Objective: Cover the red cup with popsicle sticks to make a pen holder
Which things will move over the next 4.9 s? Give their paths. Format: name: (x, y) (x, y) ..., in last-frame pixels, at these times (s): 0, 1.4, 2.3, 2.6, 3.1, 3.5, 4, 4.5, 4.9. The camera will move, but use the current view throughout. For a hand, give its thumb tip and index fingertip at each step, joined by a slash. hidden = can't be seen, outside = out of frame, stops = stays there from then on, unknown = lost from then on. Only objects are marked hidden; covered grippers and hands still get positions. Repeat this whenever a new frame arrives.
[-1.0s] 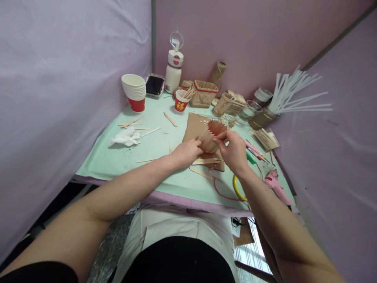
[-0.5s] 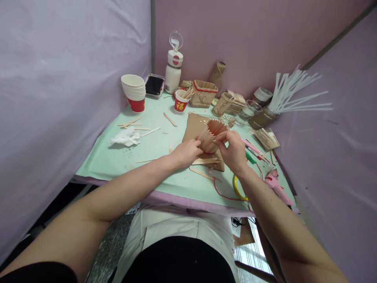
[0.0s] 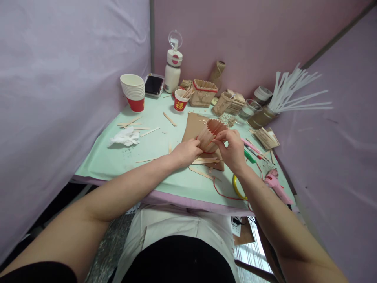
wooden popsicle stick: (210, 145) (210, 144) (212, 146) (219, 146) (217, 166) (218, 183) (222, 192) (226, 198) (220, 197)
scissors with yellow and red handles: (237, 178) (237, 178) (237, 178) (237, 178) (237, 178) (237, 178) (246, 171) (253, 201) (233, 212)
left hand: (201, 154)/(201, 155) (203, 152)/(202, 154) (203, 152)/(205, 153) (201, 150)/(205, 153) (214, 165)/(213, 163) (216, 170)/(213, 172) (222, 178)/(216, 176) (225, 181)/(216, 181) (222, 185)/(215, 185)
right hand: (215, 139)/(217, 142) (213, 138)/(215, 141) (216, 144)/(218, 147) (226, 145)/(229, 148) (229, 170)/(229, 178) (233, 183)/(232, 183) (248, 181)/(252, 179) (245, 213)/(247, 204) (223, 218)/(226, 212)

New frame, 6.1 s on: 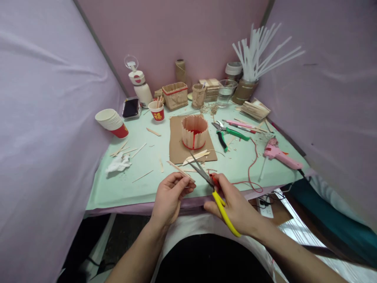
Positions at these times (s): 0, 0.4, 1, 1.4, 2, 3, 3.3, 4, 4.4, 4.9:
wooden popsicle stick: (181, 172) (177, 173) (178, 176) (181, 178) (187, 178) (192, 182) (194, 184) stops
scissors with yellow and red handles: (214, 189) (211, 197) (211, 200) (214, 204) (219, 208) (221, 213) (222, 209) (220, 208) (221, 213) (222, 211)
left hand: (190, 177)/(188, 180) (186, 179)/(183, 182) (188, 180)/(185, 183) (192, 183)/(189, 185) (198, 185)/(195, 186) (203, 189)/(200, 193) (207, 191)/(203, 193) (201, 190)/(199, 194) (204, 193)/(203, 195) (205, 193)/(203, 195)
right hand: (204, 202)/(209, 185) (203, 214)/(214, 198) (205, 215)/(214, 201) (207, 214)/(218, 208) (213, 215)/(222, 209) (215, 219)/(224, 215) (217, 219)/(224, 212) (215, 223)/(224, 212) (213, 225)/(223, 215) (217, 224)/(223, 215)

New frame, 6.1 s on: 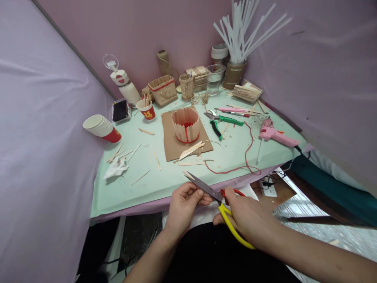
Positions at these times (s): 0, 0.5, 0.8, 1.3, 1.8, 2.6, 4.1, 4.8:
left hand: (206, 188)/(205, 192) (197, 182)/(198, 184) (196, 184)/(195, 189) (200, 187)/(200, 191) (199, 186)/(199, 189) (202, 187)/(202, 193) (196, 182)/(198, 185) (201, 187)/(203, 190)
right hand: (215, 212)/(226, 203) (216, 213)/(224, 200) (215, 220)/(224, 200) (215, 225)/(228, 207) (218, 223)/(227, 207) (220, 233)/(230, 204) (220, 215)/(228, 204) (217, 224)/(228, 209)

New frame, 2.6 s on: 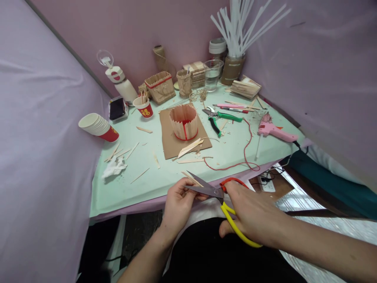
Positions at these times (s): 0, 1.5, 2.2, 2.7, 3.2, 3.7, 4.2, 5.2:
wooden popsicle stick: (193, 180) (192, 179) (195, 184) (193, 182) (193, 181) (196, 186) (197, 187) (186, 150)
scissors with yellow and red handles: (223, 197) (223, 197) (223, 201) (222, 200) (222, 200) (224, 203) (224, 204) (235, 138)
left hand: (200, 184)/(200, 190) (194, 179)/(196, 182) (200, 184)/(201, 187) (199, 183)/(201, 185) (192, 178)/(193, 181) (198, 185)/(200, 189) (199, 184)/(202, 187) (179, 140)/(179, 145)
right hand: (219, 229)/(229, 200) (219, 211)/(227, 200) (216, 220)/(227, 205) (221, 209)/(225, 203) (219, 209)/(225, 203) (222, 215)/(227, 207) (224, 211)/(225, 205) (235, 146)/(241, 147)

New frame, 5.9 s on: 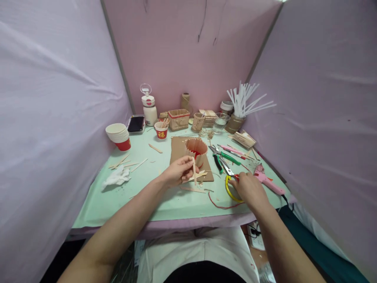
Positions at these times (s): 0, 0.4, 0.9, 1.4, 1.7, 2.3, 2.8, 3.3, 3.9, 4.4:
wooden popsicle stick: (194, 171) (196, 175) (193, 160) stops
scissors with yellow and red handles: (231, 175) (223, 180) stops
left hand: (197, 160)/(194, 166) (204, 166)/(202, 175) (181, 158)/(192, 147) (182, 160)/(194, 150) (182, 160)/(194, 150) (189, 160)/(194, 150) stops
right hand: (231, 178)/(237, 179) (202, 164)/(202, 167) (196, 156)/(195, 158) (195, 157)/(195, 160) (196, 158)/(196, 161) (202, 165)/(194, 152) (201, 167)/(195, 152) (203, 161)/(199, 149) (199, 159)/(193, 156) (202, 160)/(192, 158)

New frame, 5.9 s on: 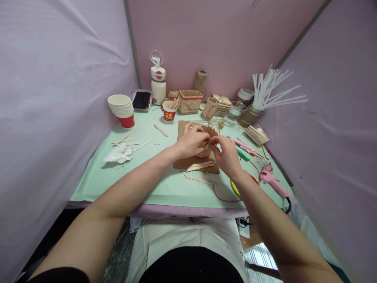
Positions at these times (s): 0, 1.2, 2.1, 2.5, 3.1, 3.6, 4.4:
wooden popsicle stick: (206, 147) (204, 148) (220, 166) (226, 212) (205, 183) (197, 179) (197, 187)
scissors with yellow and red handles: (235, 176) (235, 176) (235, 176) (235, 176) (240, 169) (238, 213) (217, 223)
left hand: (204, 147)/(206, 146) (197, 148)/(205, 143) (221, 169)/(219, 167) (236, 209)/(235, 213) (210, 178)/(205, 181) (203, 175)/(197, 179) (201, 183)/(197, 187)
right hand: (210, 145)/(209, 144) (208, 146)/(207, 147) (239, 169)/(239, 173) (241, 194)/(240, 196) (241, 179)/(245, 179) (239, 231)/(234, 217) (212, 256)/(218, 225)

